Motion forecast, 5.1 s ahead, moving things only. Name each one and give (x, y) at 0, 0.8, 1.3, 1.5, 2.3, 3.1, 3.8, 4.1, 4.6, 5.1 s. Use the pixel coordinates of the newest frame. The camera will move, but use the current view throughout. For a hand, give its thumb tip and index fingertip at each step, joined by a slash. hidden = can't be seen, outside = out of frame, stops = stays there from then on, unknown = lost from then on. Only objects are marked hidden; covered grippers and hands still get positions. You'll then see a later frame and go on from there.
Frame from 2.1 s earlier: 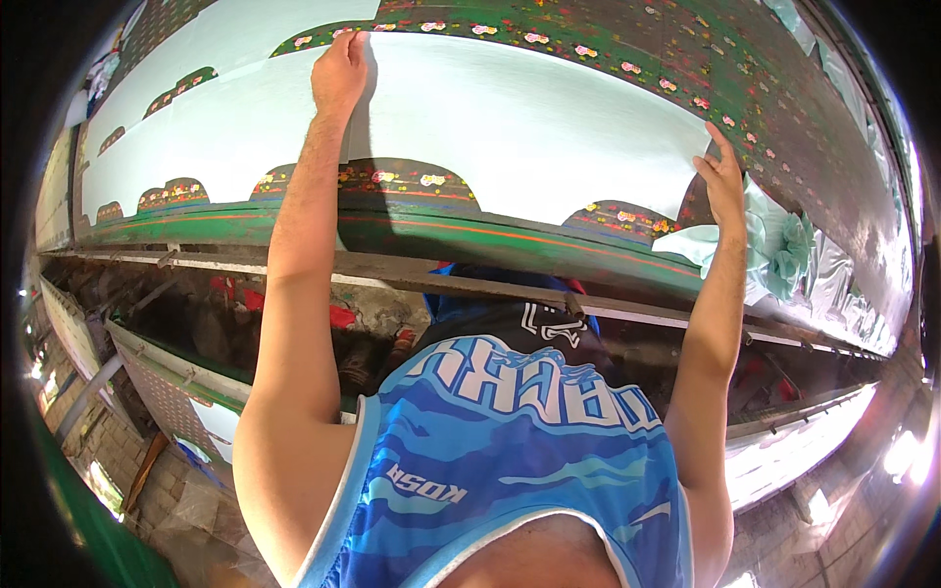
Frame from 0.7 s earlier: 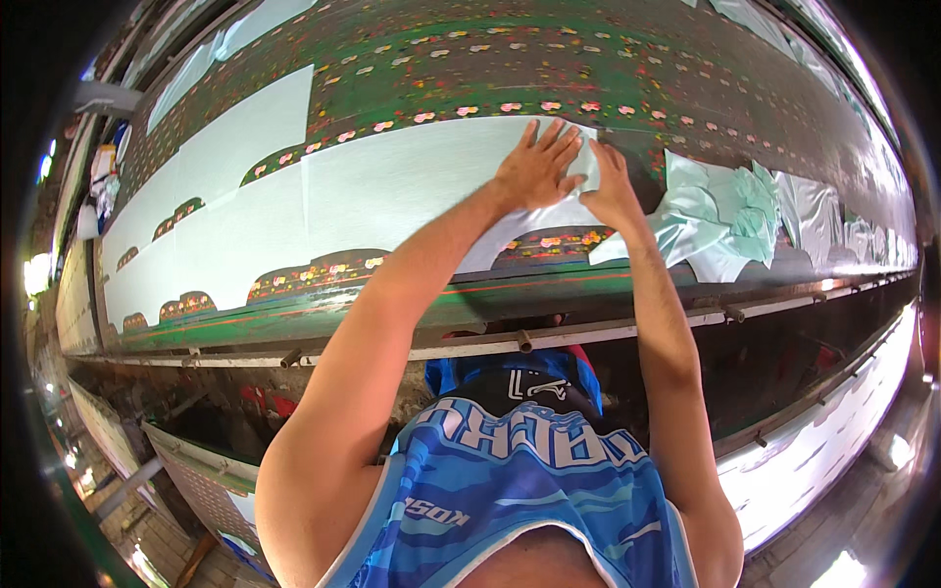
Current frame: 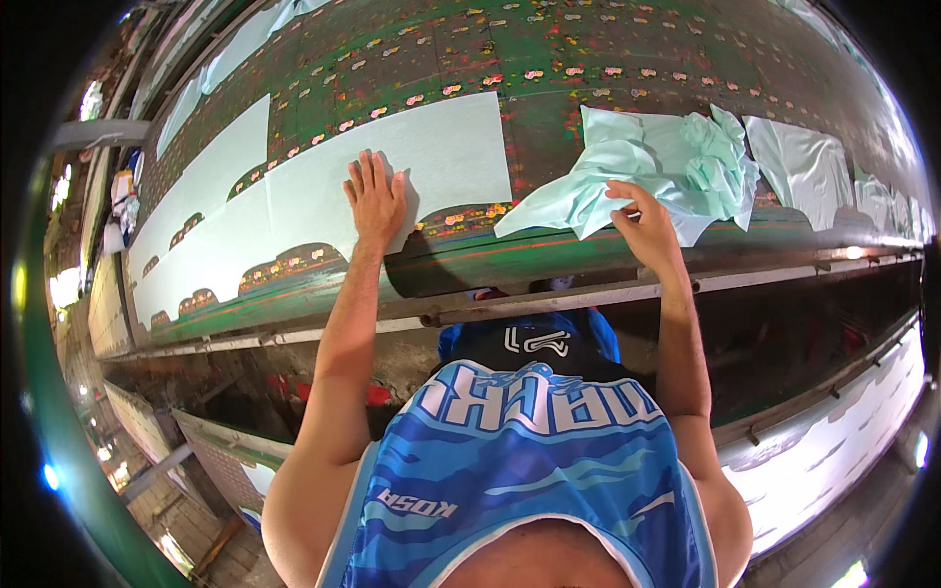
pale mint fabric panel: (595, 191) (609, 190) (633, 190) (635, 200) (581, 178) (557, 172) (500, 195) (421, 220) (424, 220) (418, 206)
left hand: (413, 178)/(389, 153) (541, 217)/(537, 209) (526, 191)/(519, 188) (520, 185)/(512, 185) (431, 207)/(434, 206) (591, 189)/(580, 176) (376, 253)/(377, 244) (322, 229)/(316, 224) (332, 237)/(316, 229) (302, 240)/(297, 229)
right hand: (616, 215)/(610, 182) (627, 194)/(618, 183) (669, 181)/(670, 174) (700, 167)/(697, 156) (629, 95)/(633, 83) (488, 144)/(458, 126) (604, 13)/(605, 12) (533, 123)/(552, 106) (545, 137)/(547, 124) (556, 92)/(555, 88)

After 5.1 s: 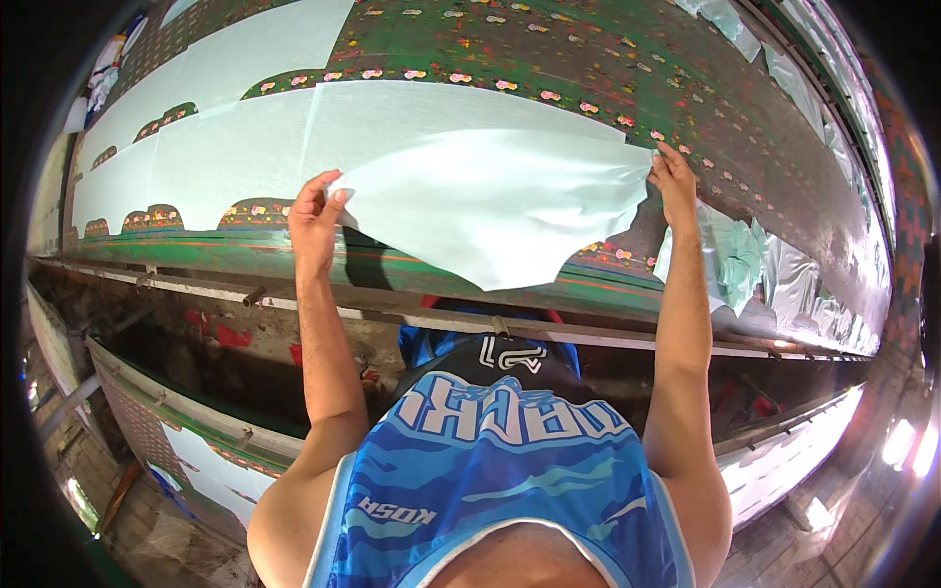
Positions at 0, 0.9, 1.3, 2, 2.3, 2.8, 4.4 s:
pale mint fabric panel: (497, 201) (460, 142) (467, 48) (480, 33) (481, 35) (492, 39) (520, 45)
left hand: (346, 190)/(341, 173) (312, 105)/(308, 102) (351, 13)/(352, 9) (355, 2)/outside (357, 2)/outside (393, 9)/outside (606, 120)/(596, 90)
right hand: (658, 154)/(653, 147) (653, 161)/(657, 143) (629, 103)/(647, 75) (628, 70)/(642, 43) (627, 69)/(638, 42) (626, 73)/(631, 41) (683, 237)/(690, 215)

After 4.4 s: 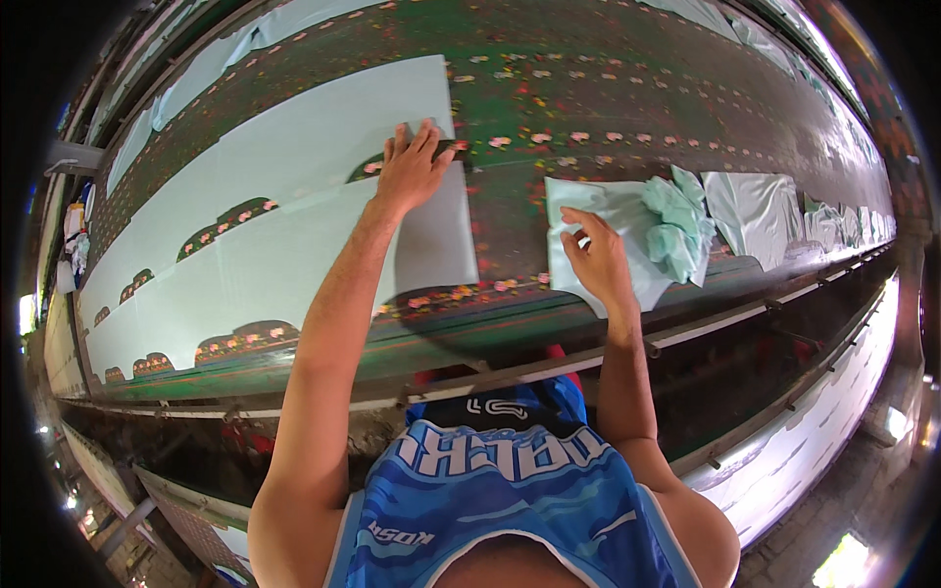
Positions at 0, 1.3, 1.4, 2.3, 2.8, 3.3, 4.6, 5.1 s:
pale mint fabric panel: (606, 232) (623, 247) (626, 248) (724, 262) (807, 268) (803, 307) (752, 248) (789, 268)
crumpled mint fabric bundle: (678, 223) (781, 225) (783, 222) (717, 212) (785, 205) (776, 200) stops
folded mint fabric piece: hidden (746, 216) (743, 216) (780, 231) (798, 239) (858, 254) stops
left hand: (448, 154)/(433, 128) (524, 220)/(519, 209) (519, 222)/(516, 206) (683, 279)/(670, 263) (785, 255)/(782, 243) (837, 377)/(840, 394) (693, 205)/(693, 202) (781, 288)/(779, 287)
right hand: (569, 237)/(566, 209) (790, 232)/(791, 221) (794, 231)/(796, 217) (710, 189)/(697, 181) (758, 194)/(757, 162) (741, 228)/(742, 219) (764, 253)/(764, 242) (763, 254)/(759, 244)

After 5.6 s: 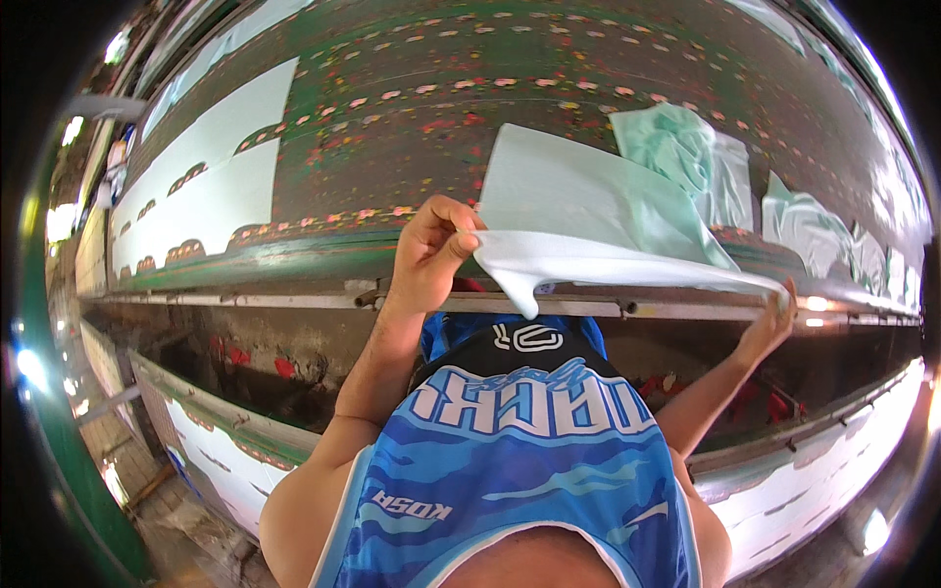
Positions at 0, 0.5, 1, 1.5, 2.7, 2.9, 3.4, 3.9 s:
pale mint fabric panel: (617, 265) (407, 220) (358, 210) (371, 172) (367, 165) (366, 166) (386, 167) (384, 151)
left hand: (469, 238)/(465, 231) (250, 232)/(254, 223) (250, 186)/(251, 183) (276, 148)/(277, 147) (359, 224)/(362, 215) (348, 226)/(349, 222) (317, 157)/(299, 137) (475, 161)/(485, 126)
right hand: (775, 290)/(782, 278) (730, 197)/(739, 179) (536, 176)/(534, 163) (514, 142)/(531, 110) (513, 135)/(525, 101) (516, 137)/(528, 103) (525, 148)/(527, 100) (510, 152)/(508, 101)

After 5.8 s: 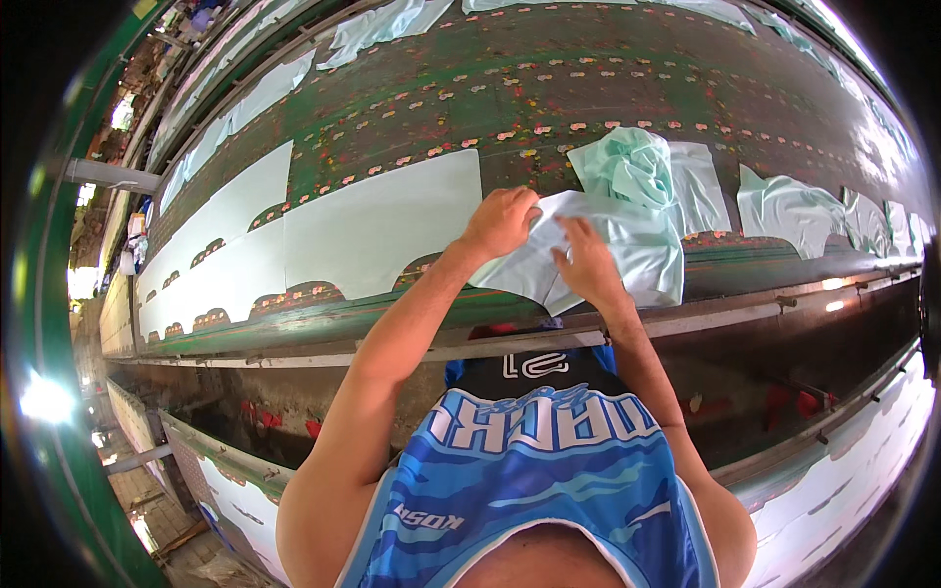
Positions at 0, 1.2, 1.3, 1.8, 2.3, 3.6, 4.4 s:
pale mint fabric panel: (581, 250) (487, 260) (475, 261) (454, 232) (503, 268) (615, 163) (380, 181)
left hand: (534, 214)/(530, 207) (318, 298)/(316, 294) (303, 286)/(301, 277) (301, 227)/(308, 212) (458, 256)/(466, 222) (458, 345)/(461, 297) (272, 194)/(274, 193)
right hand: (560, 251)/(556, 225) (675, 218)/(664, 217) (669, 217)/(657, 214) (574, 231)/(576, 218) (495, 246)/(492, 234) unknown

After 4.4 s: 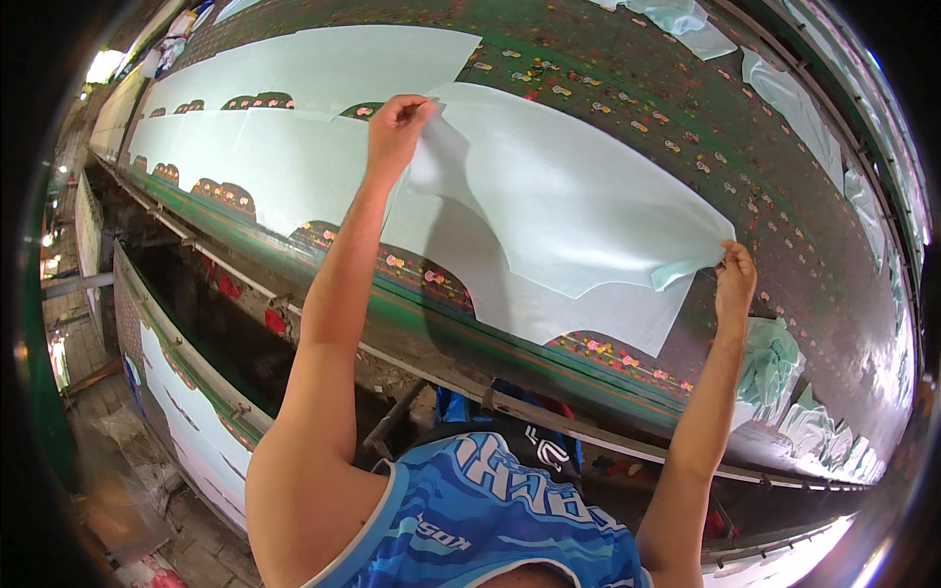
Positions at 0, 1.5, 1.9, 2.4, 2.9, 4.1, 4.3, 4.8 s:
pale mint fabric panel: (573, 191) (591, 132) (601, 138) (605, 128) stops
crumpled mint fabric bundle: (770, 363) (770, 363) (770, 363) (770, 363) (770, 363) (770, 363) (770, 363) (765, 406)
left hand: (430, 106)/(431, 104) (478, 49)/(480, 37) (521, 73)/(512, 42) (710, 204)/(721, 172) (682, 168)/(683, 128) (689, 270)/(706, 232) (735, 333)/(747, 303) (748, 409)/(774, 383)
right hand: (731, 252)/(725, 246) (730, 185)/(741, 164) (713, 185)/(732, 159) (720, 177)/(739, 141) (698, 272)/(709, 249) (718, 363)/(729, 343) (751, 372)/(768, 357) (753, 433)/(775, 405)

